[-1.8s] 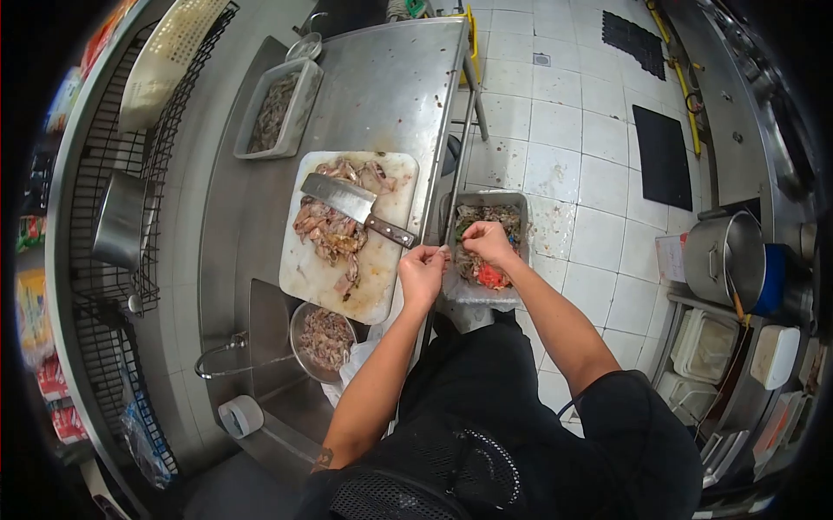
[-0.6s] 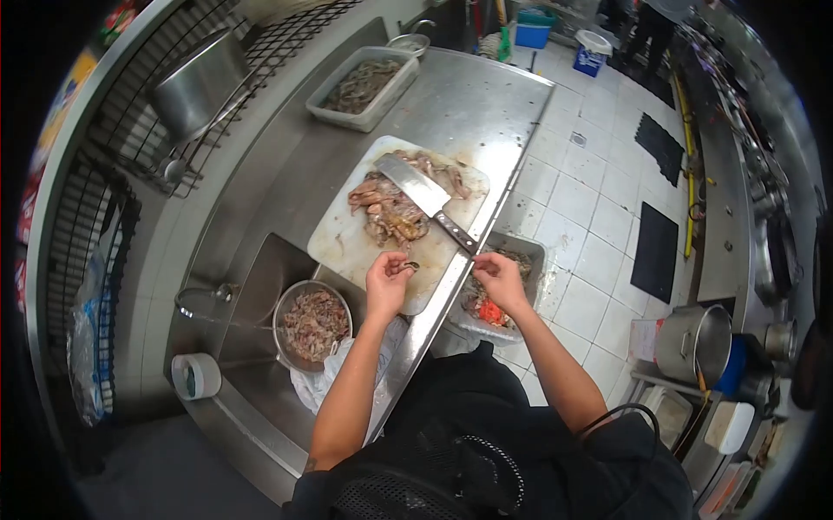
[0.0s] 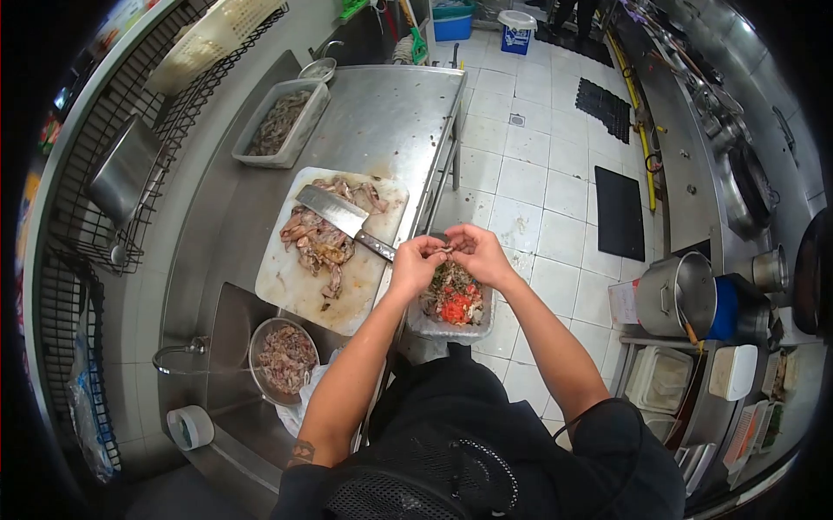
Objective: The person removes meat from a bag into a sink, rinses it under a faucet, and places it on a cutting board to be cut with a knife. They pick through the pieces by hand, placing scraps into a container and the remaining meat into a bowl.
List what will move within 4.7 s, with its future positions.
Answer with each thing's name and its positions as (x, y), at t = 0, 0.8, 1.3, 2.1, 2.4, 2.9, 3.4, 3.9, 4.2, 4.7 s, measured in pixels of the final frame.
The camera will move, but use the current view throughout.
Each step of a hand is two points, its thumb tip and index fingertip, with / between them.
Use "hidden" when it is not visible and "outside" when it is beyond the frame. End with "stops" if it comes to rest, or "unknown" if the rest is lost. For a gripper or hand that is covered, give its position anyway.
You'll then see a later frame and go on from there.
small raw meat piece: (444, 251) (428, 244) (259, 352) hidden hidden hidden hidden hidden hidden hidden
small raw meat piece: (332, 286) (332, 286) (332, 286) (338, 299) (352, 291) (330, 301) (425, 260) (435, 254) (446, 250) (456, 243)
left hand: (444, 254)/(443, 246) (426, 241)/(425, 240) (268, 340)/(262, 338) (336, 297)/(336, 297) (343, 290)/(343, 291) (327, 297)/(326, 297) (419, 268)/(414, 262) (433, 259)/(429, 252) (441, 250)/(441, 247) (454, 250)/(454, 240)
right hand: (448, 253)/(446, 236) (455, 237)/(454, 235) (457, 246)/(449, 237) (403, 283)/(395, 271) (360, 294)/(345, 281) (334, 302)/(332, 294) (428, 259)/(426, 251) (469, 240)/(463, 229) (457, 253)/(448, 241) (462, 250)/(463, 246)

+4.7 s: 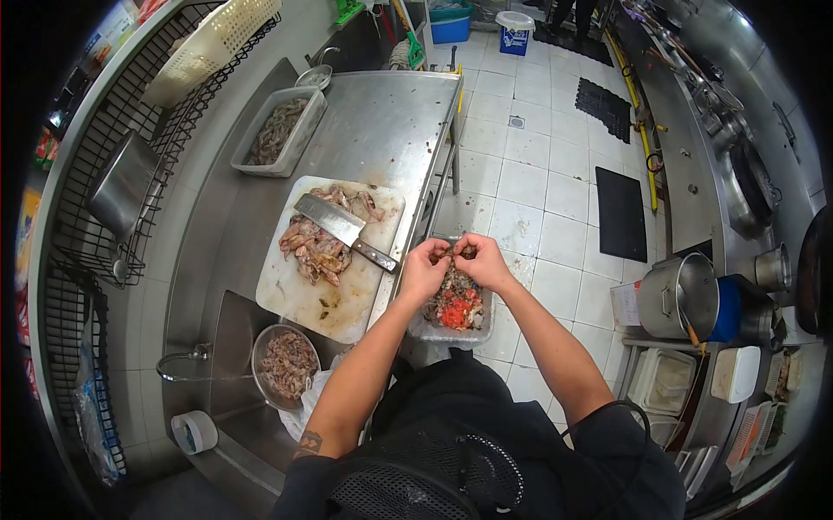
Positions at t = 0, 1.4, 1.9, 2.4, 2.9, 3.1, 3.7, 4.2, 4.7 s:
small raw meat piece: (450, 252) (472, 257) (455, 252) (224, 340) (215, 361) (221, 370) (216, 372) (270, 357) (378, 279)
left hand: (448, 259)/(448, 249) (433, 258)/(430, 249) (439, 276)/(444, 262) (375, 298)/(367, 271) (220, 378)/(225, 374) (211, 379)/(218, 376) (205, 382)/(203, 378) (258, 367)/(256, 363) (368, 287)/(366, 281)
right hand: (457, 259)/(457, 255) (461, 261)/(465, 256) (452, 251)/(456, 247) (215, 357)/(212, 354) (209, 370)/(204, 371) (215, 380)/(209, 381) (211, 372)/(206, 373) (272, 355)/(265, 354) (385, 281)/(375, 283)

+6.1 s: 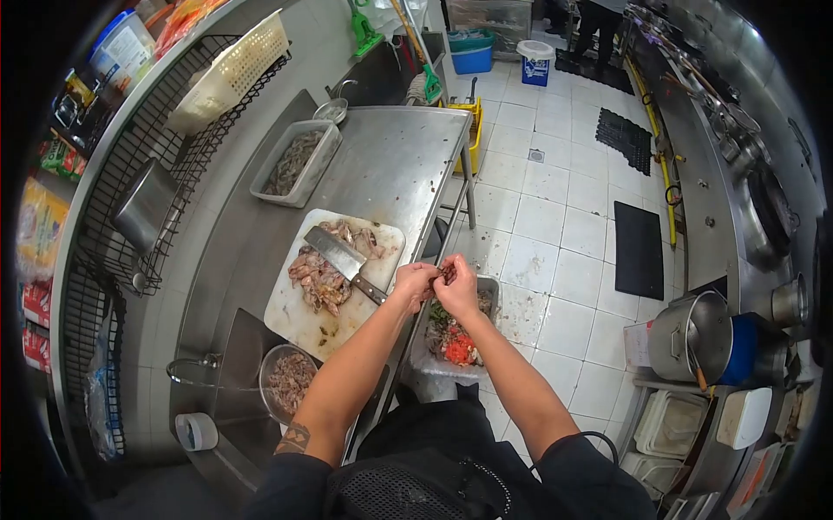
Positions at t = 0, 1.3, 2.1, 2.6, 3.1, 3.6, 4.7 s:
cleaver with wooden handle: (345, 261) (351, 258) (352, 268) (327, 338) (310, 317) (310, 292) (316, 297)
small raw meat piece: hidden hidden (300, 342) (306, 351) (305, 350) (298, 344) (396, 310)
left hand: (438, 270)/(436, 270) (286, 331)/(281, 320) (298, 349)/(298, 341) (304, 354)/(300, 347) (303, 354)/(301, 346) (298, 349)/(298, 337) (391, 311)/(391, 307)
right hand: (441, 274)/(445, 266) (376, 285)/(374, 271) (349, 309)/(354, 298) (331, 368)/(332, 357) (309, 344)/(312, 336) (324, 310)/(313, 298) (432, 301)/(432, 298)

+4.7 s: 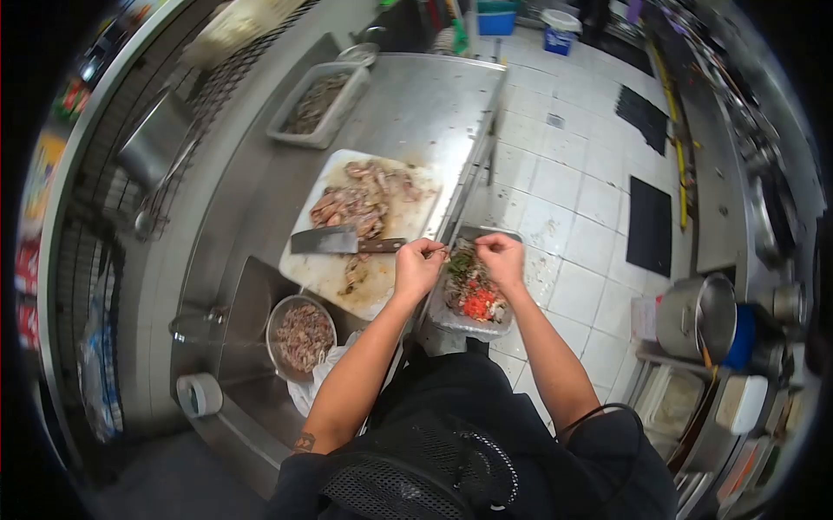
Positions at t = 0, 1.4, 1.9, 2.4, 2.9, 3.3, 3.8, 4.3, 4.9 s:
small raw meat piece: (354, 269) (356, 277) (336, 292) (422, 253) (452, 256) (439, 263) (293, 310) hidden hidden
small raw meat piece: hidden hidden hidden (361, 262) (361, 262) (361, 262) (361, 262) (361, 262) (388, 250)
left hand: (439, 253)/(438, 249) (353, 287)/(348, 280) (327, 290)/(323, 285) (422, 260)/(419, 247) (453, 258)/(450, 247) (436, 265)/(428, 259) (294, 302)/(293, 297) (347, 275)/(350, 262) (382, 257)/(383, 254)
right hand: (478, 246)/(478, 243) (357, 278)/(349, 272) (358, 267)/(351, 258) (427, 265)/(423, 249) (458, 263)/(456, 248) (444, 264)/(443, 262) (473, 256)/(471, 249) (452, 259)/(443, 239) (425, 256)/(420, 252)

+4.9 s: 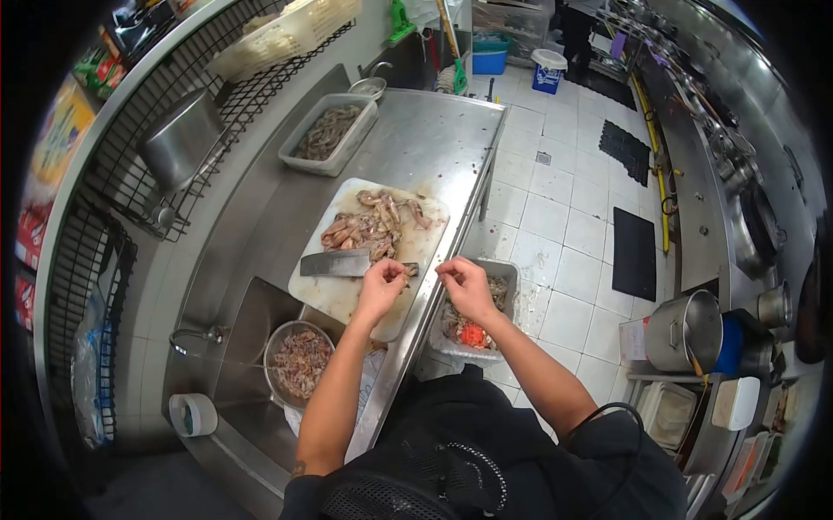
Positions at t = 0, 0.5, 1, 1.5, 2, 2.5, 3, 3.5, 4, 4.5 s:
small raw meat piece: (405, 272) (480, 259) (494, 251) (489, 255) (489, 259) (482, 254) (483, 255) (481, 255) (310, 320) (295, 322)
left hand: (403, 276)/(403, 274) (483, 261)/(481, 254) (500, 246)/(496, 241) (497, 252)/(491, 243) (495, 258)/(491, 249) (488, 253)/(485, 244) (487, 253)/(483, 244) (478, 252)/(477, 248) (318, 317)/(315, 312) (303, 320)/(299, 314)
right hand: (444, 275)/(440, 272) (488, 257)/(492, 254) (505, 253)/(505, 244) (501, 257)/(503, 248) (498, 260)/(499, 251) (497, 255)/(499, 248) (494, 258)/(497, 250) (492, 256)/(496, 248) (496, 276)/(497, 267) (483, 286)/(478, 256)

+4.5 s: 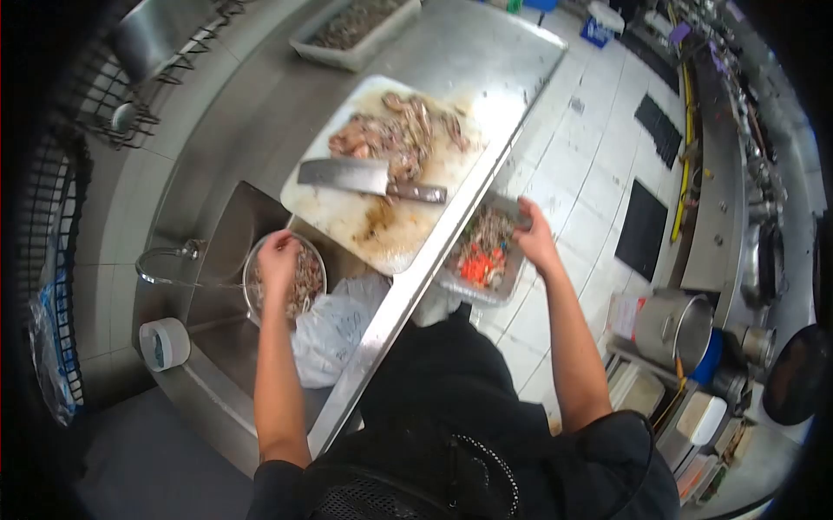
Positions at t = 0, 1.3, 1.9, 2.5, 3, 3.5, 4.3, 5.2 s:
cleaver with wooden handle: (367, 179) (360, 174) (386, 171) (361, 220) (361, 151) (369, 178) stops
small raw meat piece: hidden (402, 190) (364, 240) (352, 243) (357, 250) (445, 223) (504, 234) (285, 263)
left hand: (296, 242)/(292, 234) (401, 190)/(399, 186) (358, 254)/(357, 251) (354, 248)/(351, 243) (356, 257)/(355, 248) (443, 223)/(449, 218) (498, 237)/(497, 232) (303, 256)/(291, 243)
right hand: (518, 234)/(520, 198) (433, 218)/(424, 199) (417, 212)/(409, 187) (378, 257)/(382, 242) (385, 196)/(373, 169) (476, 216)/(471, 199) (507, 237)/(508, 232) (515, 218)/(512, 206)

